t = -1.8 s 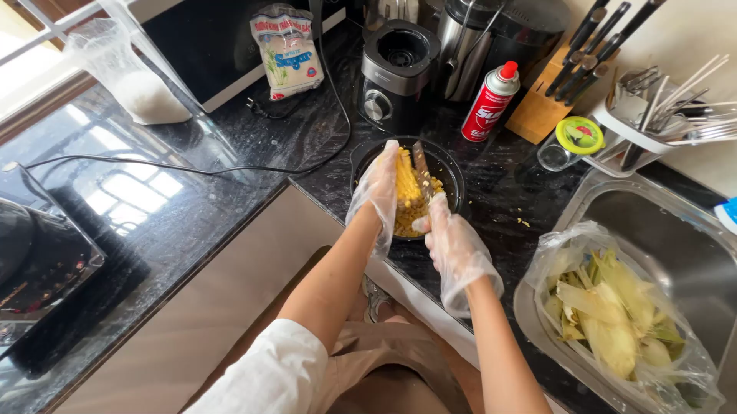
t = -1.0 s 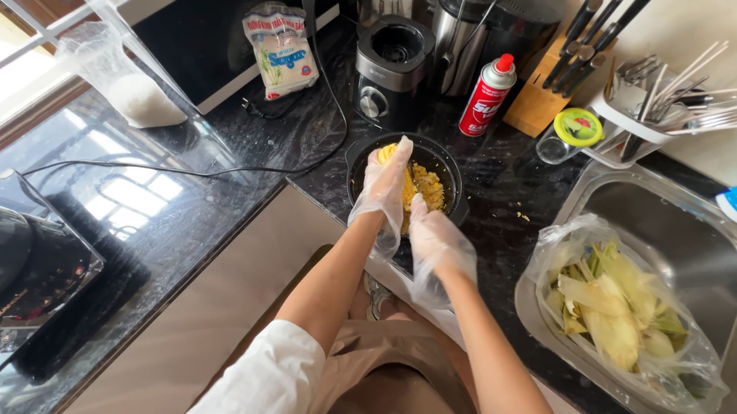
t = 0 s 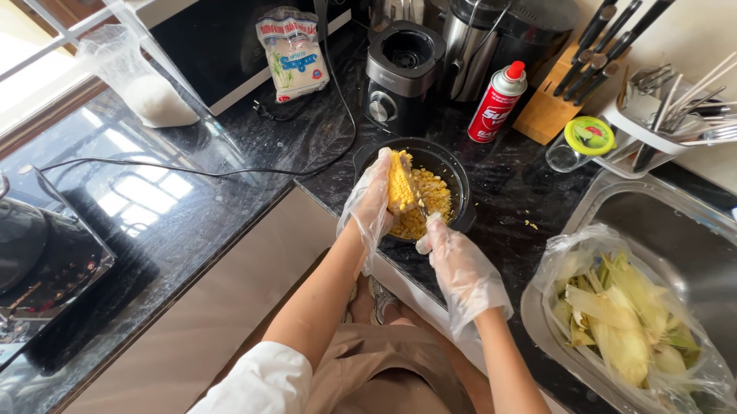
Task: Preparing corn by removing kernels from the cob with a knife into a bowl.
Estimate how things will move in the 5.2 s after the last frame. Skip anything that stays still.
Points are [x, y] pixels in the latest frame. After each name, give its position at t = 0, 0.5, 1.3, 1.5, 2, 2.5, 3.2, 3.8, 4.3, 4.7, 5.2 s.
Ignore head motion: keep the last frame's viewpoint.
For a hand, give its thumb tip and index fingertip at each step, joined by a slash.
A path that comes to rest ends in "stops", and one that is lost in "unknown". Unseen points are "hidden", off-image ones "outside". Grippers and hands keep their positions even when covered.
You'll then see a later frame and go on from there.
small kitchen knife: [418, 199] [413, 196] [412, 187] [412, 188] [404, 184] [408, 191] [407, 189] [410, 184] [418, 191] stops
left hand: [384, 150]/[402, 157] [389, 152]/[403, 160] [406, 150]/[386, 159] [403, 148]/[411, 160] [396, 146]/[390, 164] [402, 162]/[387, 179] [404, 150]/[410, 167] [390, 141]/[403, 150] [399, 155]/[408, 147] [410, 152]/[413, 161] [393, 156]/[404, 154]
right hand: [433, 218]/[424, 249] [425, 224]/[417, 226] [409, 197]/[410, 232] [420, 198]/[408, 231] [403, 197]/[405, 226] [406, 195]/[416, 223] [409, 197]/[408, 222] [418, 192]/[417, 222] [426, 205]/[423, 224] [416, 197]/[410, 244] [428, 200]/[411, 232]

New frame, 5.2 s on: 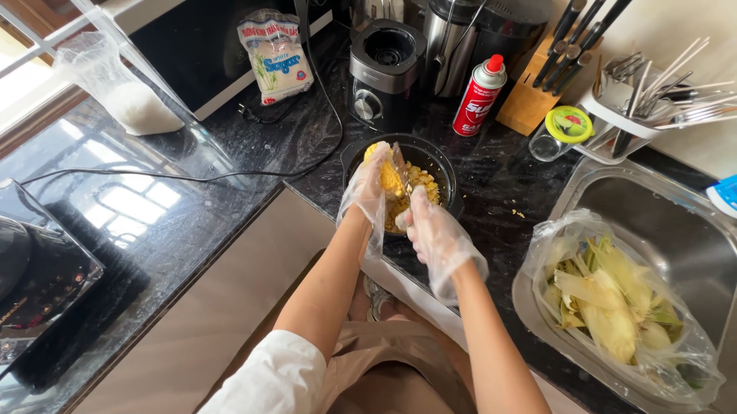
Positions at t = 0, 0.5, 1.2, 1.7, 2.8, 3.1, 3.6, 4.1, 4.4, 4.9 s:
yellow corn cob: [386, 173] [389, 168] [388, 168] [384, 170] [382, 172] [387, 184] [372, 181] [375, 179] [376, 182] [386, 187]
left hand: [381, 150]/[392, 148] [382, 147]/[393, 146] [385, 155]/[392, 152] [380, 156]/[389, 153] [377, 160]/[382, 143] [392, 173]/[394, 155] [386, 168]/[389, 161] [396, 170]/[396, 152] [397, 175]/[392, 153] [403, 175]/[398, 163]
right hand: [416, 191]/[401, 224] [418, 198]/[413, 234] [422, 187]/[414, 229] [406, 194]/[402, 240] [438, 193]/[430, 178] [418, 192]/[422, 177] [408, 192]/[414, 175] [420, 199]/[423, 186] [416, 197]/[417, 183] [415, 174]/[410, 192]

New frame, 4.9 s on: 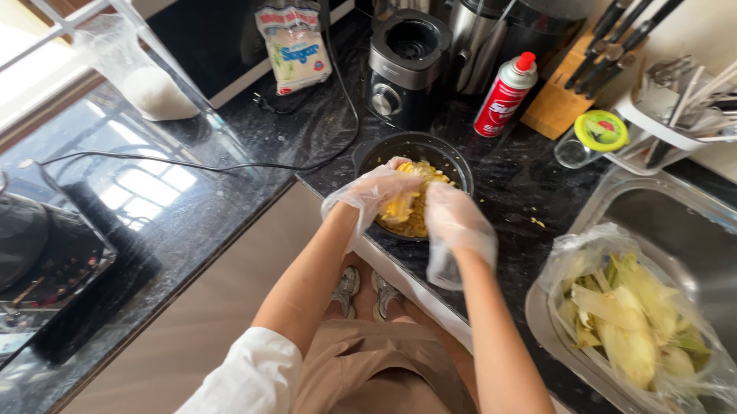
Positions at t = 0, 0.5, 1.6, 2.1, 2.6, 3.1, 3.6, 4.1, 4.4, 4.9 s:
yellow corn cob: [402, 193] [404, 179] [405, 175] [405, 175] [401, 173] [411, 175] [405, 179] [398, 175] [402, 176] [407, 173]
small kitchen knife: [426, 181] [429, 180] [422, 174] [416, 182] [412, 179] [426, 178] [418, 194] [420, 190] [421, 187] [423, 183]
left hand: [420, 182]/[416, 169] [398, 150]/[412, 152] [386, 146]/[409, 149] [387, 149]/[408, 151] [396, 150]/[399, 160] [395, 151]/[411, 156] [395, 157]/[402, 160] [409, 153]/[381, 165] [415, 154]/[390, 161] [416, 146]/[428, 161]
right hand: [434, 185]/[427, 202] [445, 208]/[426, 217] [434, 186]/[415, 224] [424, 195]/[426, 237] [416, 188]/[416, 229] [437, 194]/[422, 234] [417, 214]/[417, 249] [415, 195]/[414, 232] [422, 194]/[419, 228] [430, 192]/[423, 223]

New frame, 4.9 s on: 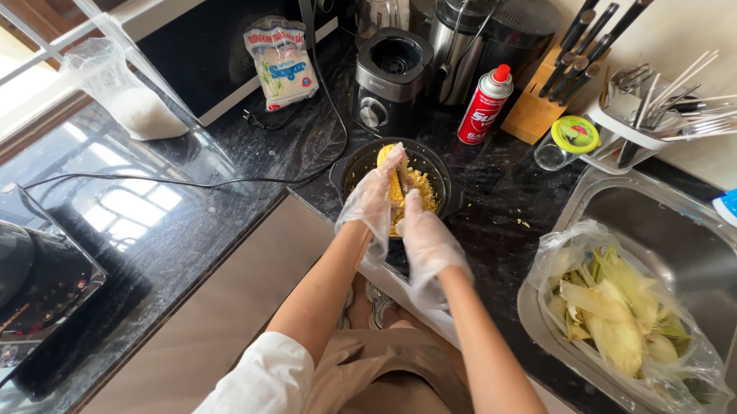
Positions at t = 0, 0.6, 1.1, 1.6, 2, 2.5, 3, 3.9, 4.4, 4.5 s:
small kitchen knife: [405, 183] [406, 184] [407, 186] [398, 186] [397, 180] [410, 193] [404, 188] [408, 189] [402, 199] [399, 193]
left hand: [397, 147]/[409, 162] [400, 154]/[379, 165] [373, 162]/[386, 161] [390, 151]/[395, 159] [393, 153]/[398, 172] [375, 155]/[392, 156] [396, 152]/[404, 154] [380, 150]/[393, 156] [373, 154]/[388, 161] [375, 157]/[387, 157]
right hand: [413, 190]/[408, 222] [406, 188]/[400, 221] [416, 195]/[403, 238] [405, 190]/[399, 242] [397, 188]/[398, 219] [427, 202]/[409, 244] [415, 196]/[403, 237] [416, 199]/[400, 225] [408, 211]/[407, 232] [409, 208]/[403, 239]

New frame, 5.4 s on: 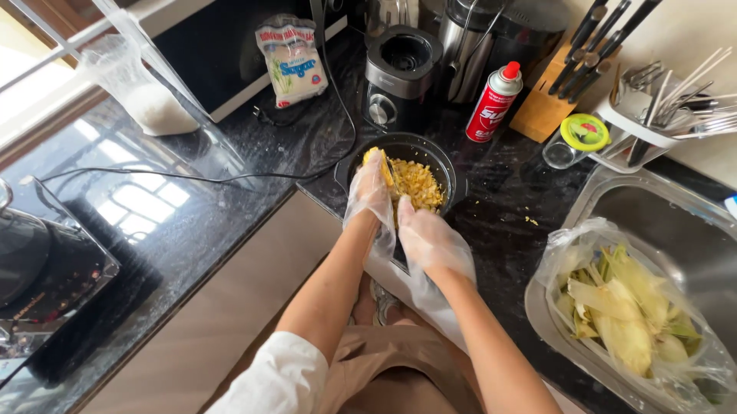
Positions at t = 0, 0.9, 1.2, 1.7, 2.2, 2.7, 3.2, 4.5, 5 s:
small kitchen knife: [394, 184] [410, 172] [399, 175] [396, 168] [395, 167] [383, 163] [402, 174] [391, 166] [407, 176]
left hand: [373, 151]/[386, 156] [375, 148]/[397, 151] [380, 139]/[381, 149] [383, 145]/[393, 158] [381, 152]/[373, 143] [386, 152]/[385, 157] [360, 148]/[380, 156] [371, 139]/[371, 164] [357, 156]/[381, 159]
right hand: [407, 196]/[413, 224] [420, 176]/[415, 217] [409, 189]/[412, 219] [406, 171]/[418, 196] [415, 177]/[421, 192] [393, 169]/[410, 193] [413, 176]/[414, 210] [398, 168]/[410, 200] [417, 175]/[420, 227]

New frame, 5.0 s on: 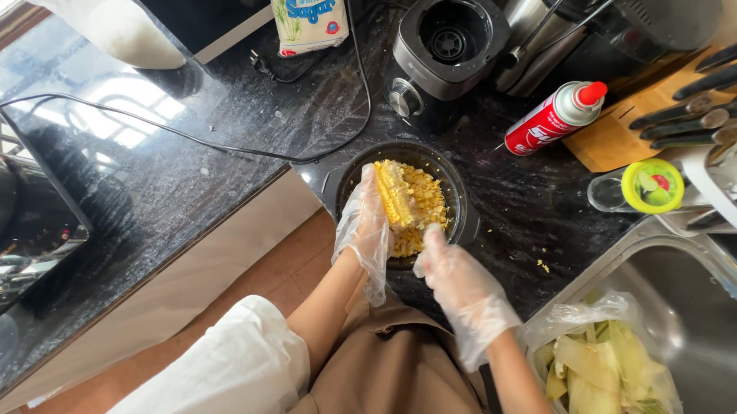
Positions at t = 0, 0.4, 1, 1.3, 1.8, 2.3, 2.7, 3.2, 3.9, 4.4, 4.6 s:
small kitchen knife: [420, 216] [419, 211] [416, 216] [416, 207] [411, 205] [414, 195] [417, 201] [405, 210] [409, 199] [432, 200] [419, 206]
left hand: [367, 169]/[397, 172] [378, 164]/[406, 168] [374, 165]/[392, 166] [379, 162]/[406, 171] [407, 169]/[396, 161] [410, 164]/[387, 161] [377, 156]/[398, 160] [381, 168]/[391, 169] [406, 166]/[401, 161] [396, 155]/[420, 172] [386, 159]/[410, 171]
right hand: [432, 226]/[421, 277] [430, 224]/[423, 269] [431, 239]/[422, 276] [430, 230]/[422, 270] [419, 216]/[410, 253] [417, 206]/[419, 239] [439, 218]/[419, 259] [413, 230]/[403, 268] [411, 216]/[409, 252] [450, 214]/[431, 255] [434, 225]/[420, 269]

